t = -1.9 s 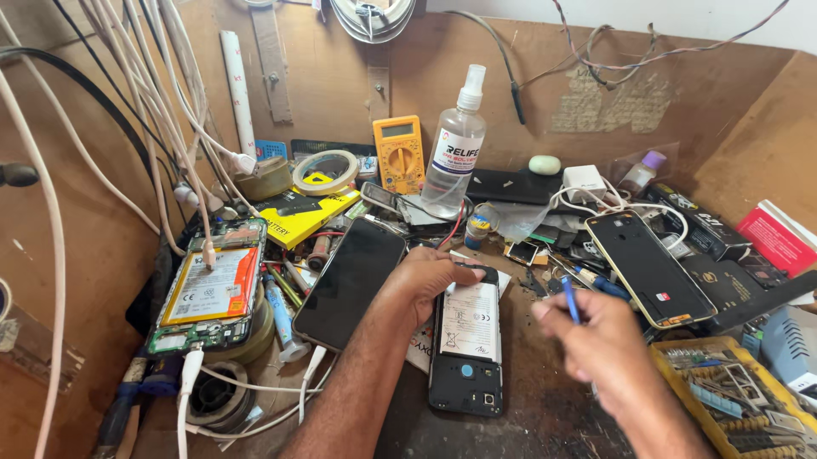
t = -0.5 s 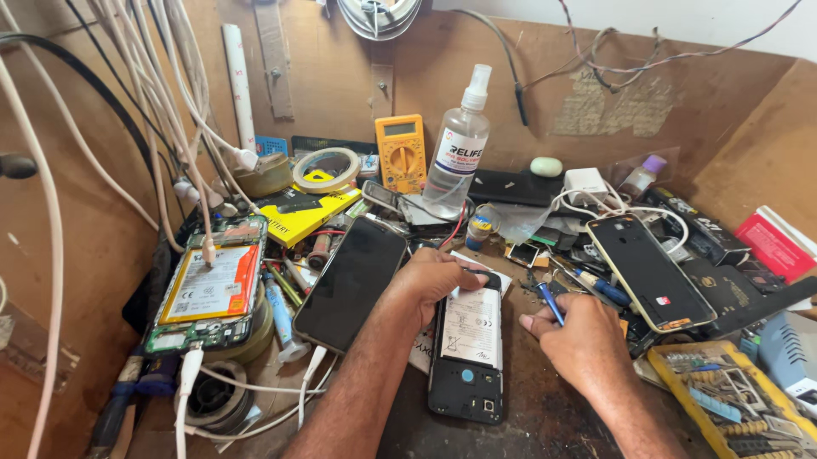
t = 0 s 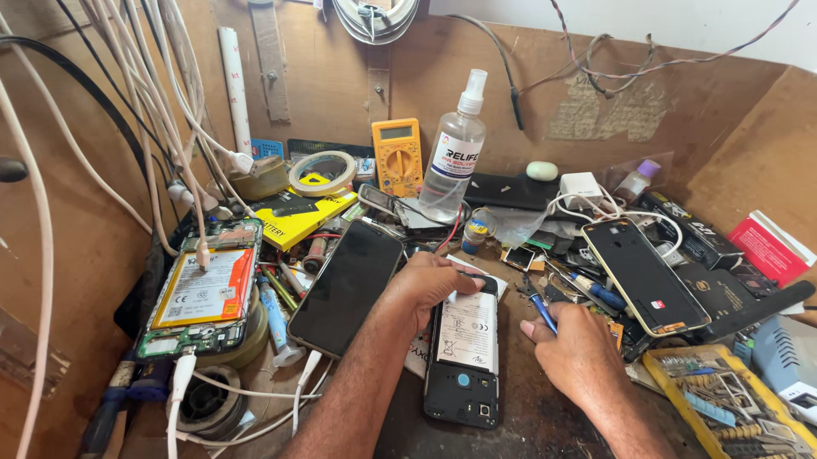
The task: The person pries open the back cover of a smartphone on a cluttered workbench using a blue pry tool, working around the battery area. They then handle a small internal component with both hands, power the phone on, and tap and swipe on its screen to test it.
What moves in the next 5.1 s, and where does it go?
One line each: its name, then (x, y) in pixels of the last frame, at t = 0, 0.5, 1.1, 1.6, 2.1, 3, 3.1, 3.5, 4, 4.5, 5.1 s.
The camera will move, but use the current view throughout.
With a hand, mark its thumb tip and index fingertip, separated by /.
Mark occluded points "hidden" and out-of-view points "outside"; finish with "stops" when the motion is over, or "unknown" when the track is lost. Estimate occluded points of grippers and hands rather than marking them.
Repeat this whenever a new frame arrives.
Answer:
blue screwdriver-like pry tool: (544, 312) (547, 272) (519, 268) (517, 269) (516, 270) (550, 254) (549, 256) (542, 263) stops
right hand: (526, 324)/(547, 328) (525, 280)/(522, 293) (499, 274)/(497, 282) (498, 277)/(502, 281) (498, 280)/(504, 281) (547, 250)/(574, 227) (543, 255)/(567, 225) (534, 260)/(555, 232) stops

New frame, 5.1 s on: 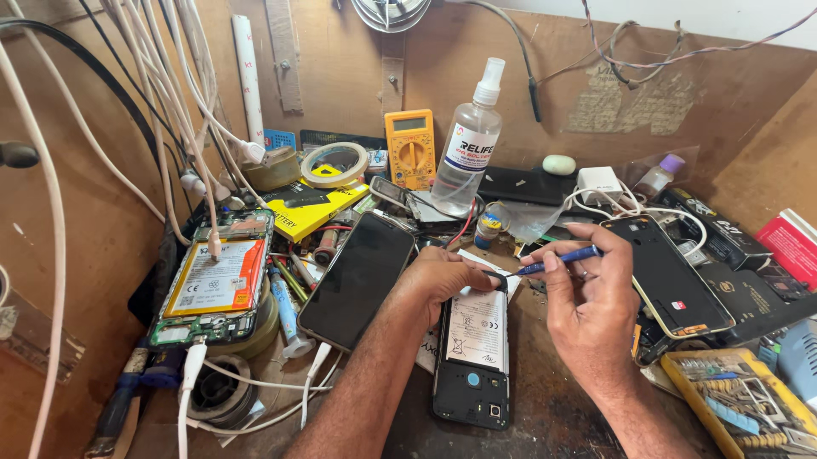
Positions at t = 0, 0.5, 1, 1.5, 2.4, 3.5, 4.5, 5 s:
blue screwdriver-like pry tool: (555, 260) (554, 261) (550, 261) (542, 250) (539, 249) (538, 246) stops
right hand: (549, 259)/(571, 229) (550, 259)/(571, 231) (541, 254)/(559, 230) (533, 244)/(543, 236) (526, 248)/(540, 229) (521, 248)/(540, 231) (523, 243)/(539, 223) (518, 244)/(551, 224)

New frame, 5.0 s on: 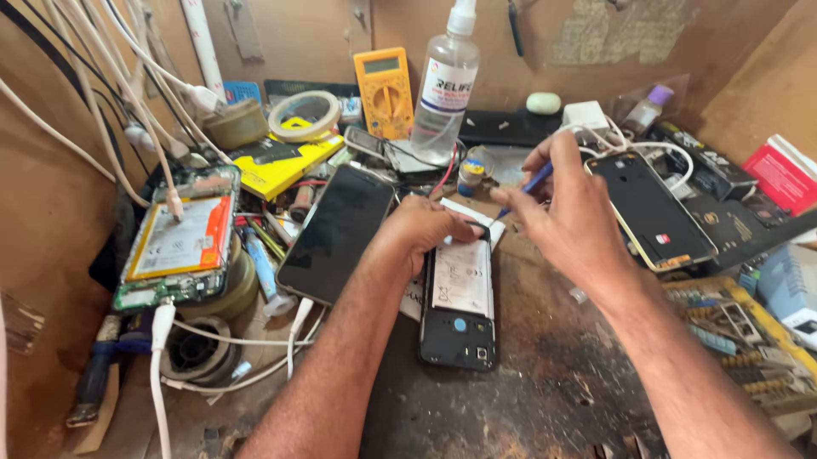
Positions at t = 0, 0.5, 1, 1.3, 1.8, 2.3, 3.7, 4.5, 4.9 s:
blue screwdriver-like pry tool: (527, 187) (560, 191) (545, 245) (542, 244) (558, 249) (550, 256) (535, 217) (486, 216) (486, 217)
left hand: (476, 234)/(475, 224) (466, 239)/(474, 227) (466, 242)/(477, 227) (465, 213)/(474, 218) (451, 192)/(473, 221) (450, 193)/(473, 224) (455, 197)/(475, 219) (450, 185)/(478, 209) (451, 185)/(478, 211)
right hand: (502, 190)/(535, 166) (551, 181)/(571, 153) (515, 258)/(537, 255) (520, 258)/(538, 260) (537, 259)/(550, 253) (529, 262)/(549, 261) (518, 229)/(514, 236) (470, 228)/(479, 216) (469, 230)/(474, 218)

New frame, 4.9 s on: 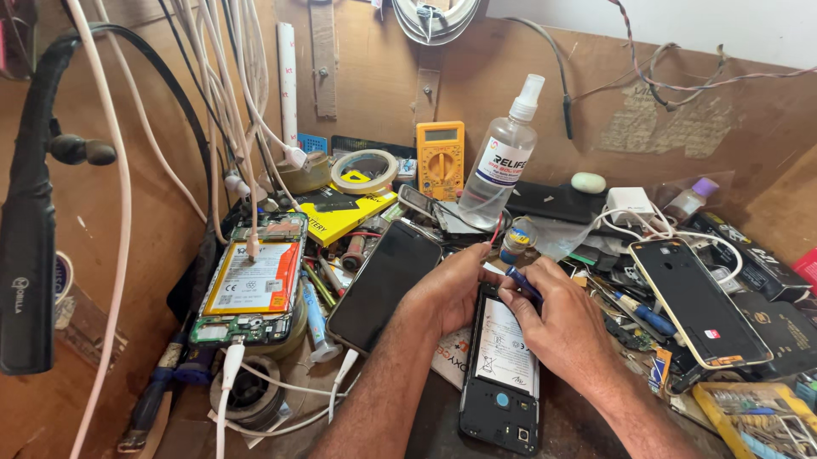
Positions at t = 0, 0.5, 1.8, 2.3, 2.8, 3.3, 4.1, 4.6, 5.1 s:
blue screwdriver-like pry tool: (525, 283) (543, 283) (593, 266) (585, 273) (557, 280) (555, 280) (547, 271) (537, 262) (533, 257)
left hand: (489, 246)/(514, 274) (492, 253)/(511, 284) (492, 275)/(514, 289) (492, 275)/(511, 287) (497, 279)/(511, 282) (497, 280)/(511, 281) (498, 276)/(512, 277) (501, 277)/(513, 270) (494, 250)/(521, 269)
right hand: (507, 295)/(512, 282) (518, 288)/(520, 287) (598, 264)/(620, 243) (587, 270)/(613, 242) (555, 279)/(575, 251) (553, 281)/(573, 253) (531, 265)/(545, 252) (522, 264)/(535, 245) (517, 256)/(536, 244)

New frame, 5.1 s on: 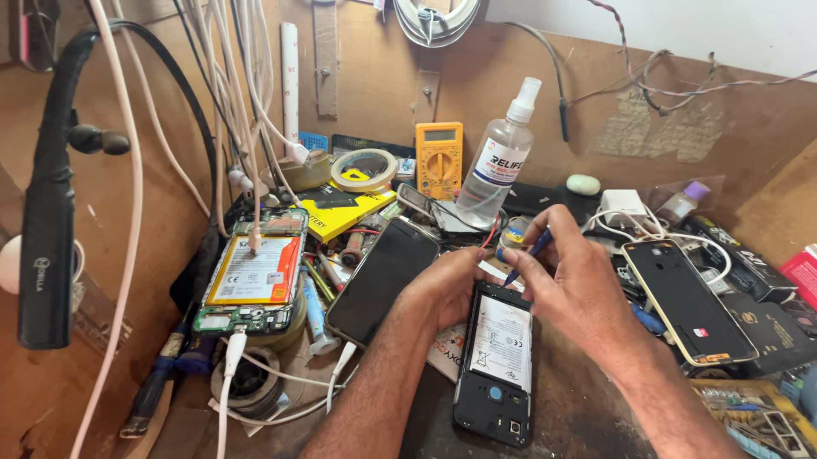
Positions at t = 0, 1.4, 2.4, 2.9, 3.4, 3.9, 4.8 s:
black smartphone with exposed white battery: (498, 360) (495, 360) (496, 360) (495, 360) (492, 360) (477, 364) (488, 314)
blue screwdriver-like pry tool: (529, 256) (528, 257) (528, 256) (531, 256) (648, 276) (643, 308) (639, 324)
left hand: (490, 250)/(517, 268) (487, 255)/(512, 269) (488, 256)/(514, 271) (485, 255)/(508, 268) (501, 268)/(511, 286) (491, 303)/(506, 292) (477, 246)/(491, 231)
right hand: (513, 255)/(532, 244) (513, 264)/(522, 237) (507, 262)/(521, 239) (513, 262)/(529, 236) (640, 260)/(677, 250) (628, 302)/(653, 293) (606, 300)/(620, 304)

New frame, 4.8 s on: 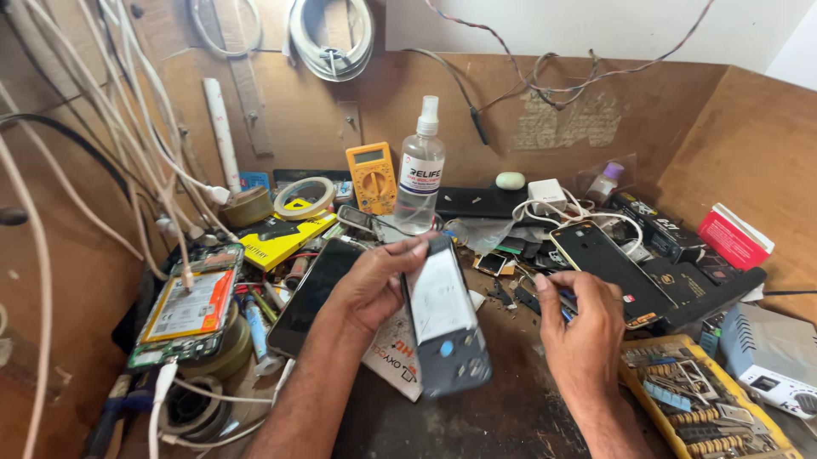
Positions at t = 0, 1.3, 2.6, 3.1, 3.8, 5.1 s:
black smartphone with exposed white battery: (443, 314) (451, 329) (434, 287) (436, 291) (436, 304) (404, 319)
left hand: (423, 251)/(437, 235) (401, 287)/(454, 329) (447, 322)/(416, 291) (454, 326)/(415, 293) (440, 353)/(401, 285) (491, 289)/(496, 286)
right hand: (541, 283)/(556, 285) (507, 291)/(492, 285) (473, 282)/(460, 280) (470, 287)/(460, 285) (522, 281)/(510, 281) (638, 281)/(652, 276)

